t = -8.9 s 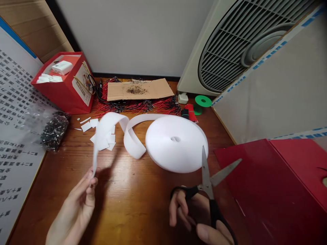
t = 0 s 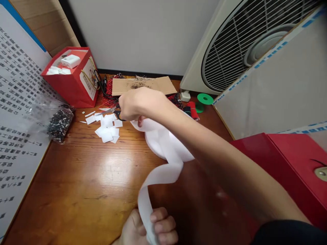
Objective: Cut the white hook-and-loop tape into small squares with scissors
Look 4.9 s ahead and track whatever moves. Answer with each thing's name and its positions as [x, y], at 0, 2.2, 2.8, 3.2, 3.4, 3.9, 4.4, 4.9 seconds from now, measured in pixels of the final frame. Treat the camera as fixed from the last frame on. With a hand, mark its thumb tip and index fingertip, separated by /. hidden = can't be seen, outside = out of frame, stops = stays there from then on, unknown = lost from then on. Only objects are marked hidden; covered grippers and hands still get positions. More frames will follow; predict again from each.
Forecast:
black-handled scissors: [115, 110] [271, 212] [247, 195] [254, 194] [244, 196] [235, 176] [189, 170] [211, 167]
roll of white hook-and-loop tape: [169, 142] [175, 133] [175, 132] [175, 133] [176, 133] [189, 129] [179, 131] [180, 132]
small white tape square: hidden [218, 201] [211, 174] [222, 162] [213, 161] [175, 123] [172, 158] [180, 166]
left hand: [156, 222]/[148, 222] [128, 134]/[139, 136] [117, 141]/[130, 140] [161, 156]/[172, 154] [200, 164]/[191, 153] [175, 128]/[166, 122] [168, 164]/[175, 152] [176, 166]/[184, 161]
right hand: [124, 117]/[129, 120] [220, 196]/[243, 211] [217, 183]/[230, 193] [231, 175]/[246, 186] [221, 173]/[232, 185] [203, 170]/[209, 171] [189, 183]/[172, 192] [216, 193]/[189, 189]

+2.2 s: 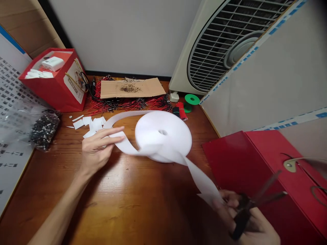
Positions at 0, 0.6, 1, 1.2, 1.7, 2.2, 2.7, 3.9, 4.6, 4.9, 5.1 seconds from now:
black-handled scissors: [249, 206] [228, 192] [233, 191] [224, 194] [217, 175] [177, 171] [196, 167] [211, 186] [190, 172] [189, 173] [186, 172]
roll of white hook-and-loop tape: [163, 136] [163, 135] [163, 135] [163, 135] [170, 134] [166, 134] [167, 135] [167, 134] [163, 135] stops
small white tape square: [204, 199] [197, 173] [206, 162] [197, 162] [158, 128] [160, 161] [167, 168] [161, 170] [142, 163] [140, 162] [139, 162]
left hand: [116, 139]/[127, 140] [106, 146]/[119, 144] [148, 160]/[159, 158] [185, 166]/[177, 154] [157, 133]/[150, 127] [156, 167]/[162, 155] [163, 169]/[171, 163] [159, 181]/[154, 159] [138, 164]/[144, 155] [138, 162]/[143, 153] [140, 163]/[144, 153]
right hand: [205, 194]/[226, 207] [203, 182]/[214, 191] [214, 173]/[226, 184] [205, 173]/[214, 184] [189, 171]/[194, 171] [177, 184]/[162, 194] [199, 193]/[177, 190] [167, 170]/[175, 182] [151, 163]/[160, 166] [149, 162]/[159, 165] [148, 163]/[158, 165]

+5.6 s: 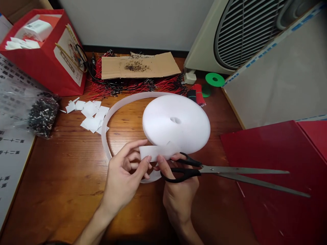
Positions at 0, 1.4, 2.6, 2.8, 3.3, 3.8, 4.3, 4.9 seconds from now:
black-handled scissors: [208, 170] [212, 173] [162, 186] [155, 188] [154, 180] stops
small white tape square: [148, 154] [149, 152] [140, 149] [142, 153] stops
left hand: [152, 156]/[149, 142] [150, 149]/[142, 157] [145, 145]/[142, 155] [150, 150]/[147, 157] [149, 149]/[147, 161] [151, 150]/[148, 164] [151, 149]/[150, 162] [152, 151]/[151, 159]

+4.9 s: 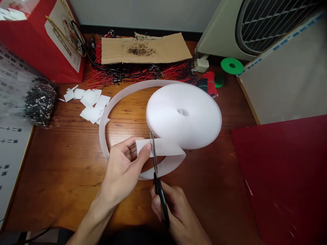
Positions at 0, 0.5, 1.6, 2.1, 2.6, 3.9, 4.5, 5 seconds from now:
black-handled scissors: [156, 174] [156, 172] [156, 170] [158, 166] [157, 167] [254, 192] [217, 148] [229, 166]
roll of white hook-and-loop tape: [183, 116] [184, 115] [185, 116] [185, 116] [185, 115] [191, 113] stops
small white tape square: [145, 148] [146, 151] [147, 153] [148, 154] [146, 157] [104, 115] [183, 119] [155, 155]
left hand: [155, 144]/[154, 153] [157, 147]/[154, 156] [159, 149]/[156, 156] [160, 152]/[156, 156] [155, 152]/[152, 159] [124, 112]/[114, 111] [188, 117]/[183, 119] [164, 144]/[155, 147]
right hand: [149, 194]/[153, 209] [149, 192]/[153, 209] [148, 186]/[156, 203] [149, 185]/[159, 202] [159, 191]/[157, 198] outside/[214, 221] [182, 162]/[185, 166] [162, 165]/[186, 159]

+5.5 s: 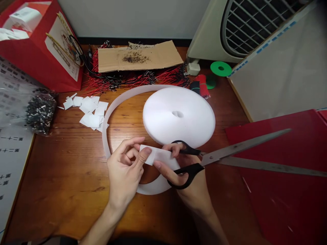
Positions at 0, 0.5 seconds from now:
left hand: [152, 145]/[144, 139] [148, 141]/[145, 147]

